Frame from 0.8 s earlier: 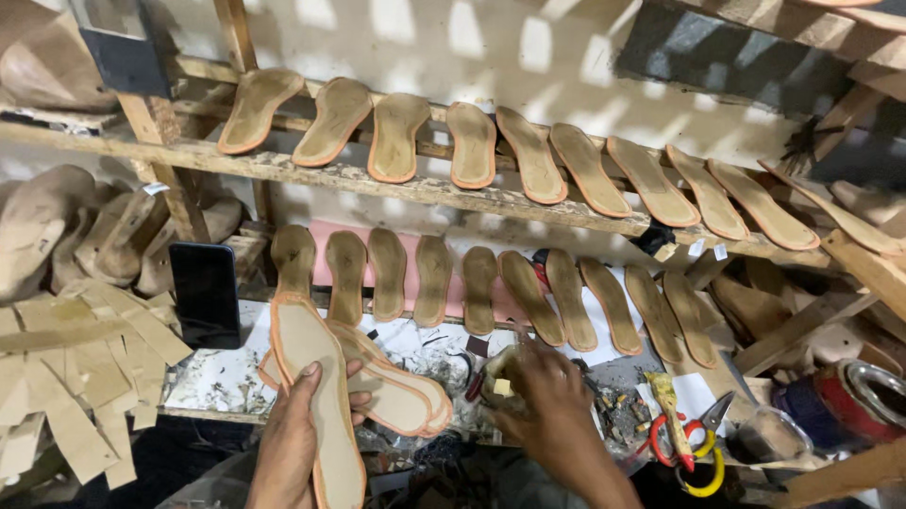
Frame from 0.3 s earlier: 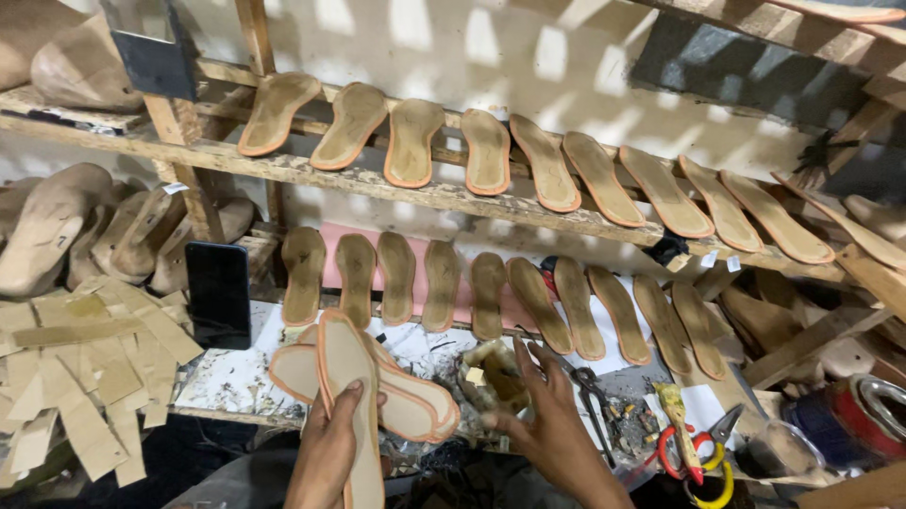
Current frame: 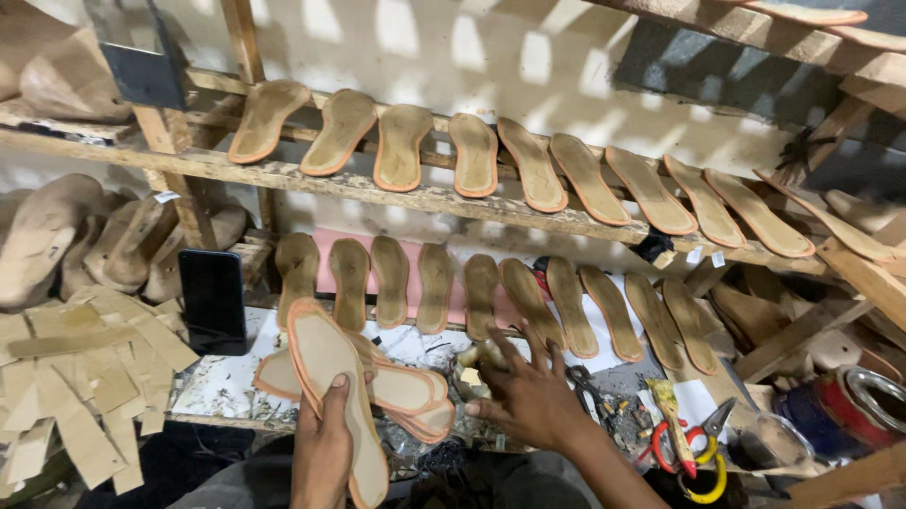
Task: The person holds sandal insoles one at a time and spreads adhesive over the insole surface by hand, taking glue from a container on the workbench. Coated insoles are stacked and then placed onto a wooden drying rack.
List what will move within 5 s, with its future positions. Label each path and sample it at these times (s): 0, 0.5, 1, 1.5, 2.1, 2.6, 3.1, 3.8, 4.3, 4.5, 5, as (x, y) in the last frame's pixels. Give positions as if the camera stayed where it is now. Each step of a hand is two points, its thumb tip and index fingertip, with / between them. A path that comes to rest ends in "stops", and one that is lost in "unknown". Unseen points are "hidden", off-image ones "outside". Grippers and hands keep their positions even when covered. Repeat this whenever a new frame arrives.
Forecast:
tan insole with orange edging: (337, 396) (337, 392) (353, 408) (422, 420) (444, 430) (442, 430) (416, 420) (408, 431) (368, 417) (358, 419) (340, 430)
pale insole with orange edging: hidden hidden hidden hidden hidden hidden hidden hidden (318, 370) (313, 373) (296, 384)
left hand: (341, 376)/(358, 368) (335, 370)/(350, 363) (336, 389)/(377, 388) (403, 448)/(422, 379) (423, 445)/(425, 392) (429, 439)/(439, 392) (401, 400)/(425, 383) (380, 401)/(414, 390) (344, 395)/(374, 376) (335, 396)/(367, 378) (309, 426)/(332, 367)
right hand: (476, 411)/(486, 373) (517, 379)/(513, 398) (520, 385)/(515, 401) (501, 416)/(450, 375) (515, 397)/(469, 371) (523, 392)/(464, 354) (471, 471)/(430, 436) (467, 446)/(394, 428) outside (453, 482)/(386, 483) (434, 371)/(379, 356)

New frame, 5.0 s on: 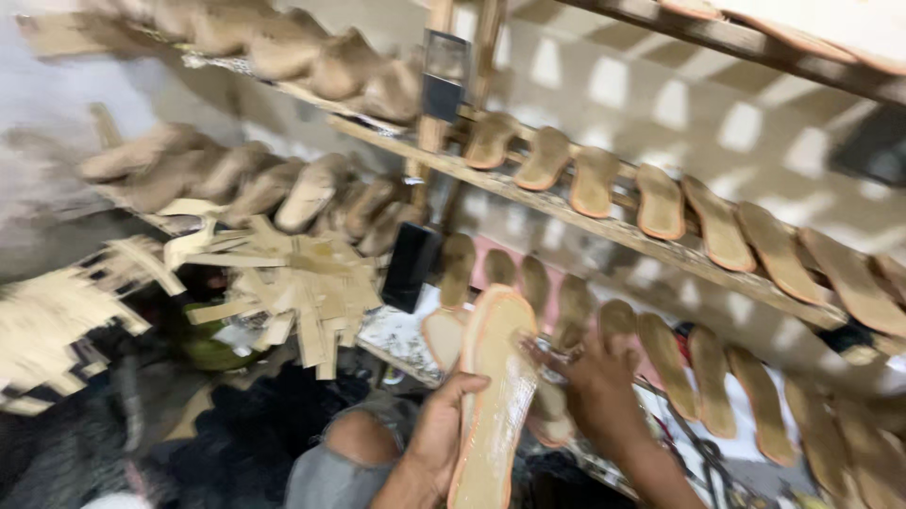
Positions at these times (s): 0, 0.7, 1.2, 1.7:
tan insole with orange edging: (495, 396) (147, 358) (145, 300) (298, 47)
pale insole with orange edging: (471, 346) (99, 391) (81, 334) (249, 299)
left hand: (478, 382)/(497, 345) (111, 359)/(32, 313) (106, 305)/(53, 274) (255, 280)/(239, 276)
right hand: (576, 383)/(531, 352) (360, 354)/(356, 296) (270, 333)/(278, 267) (355, 147)/(387, 97)

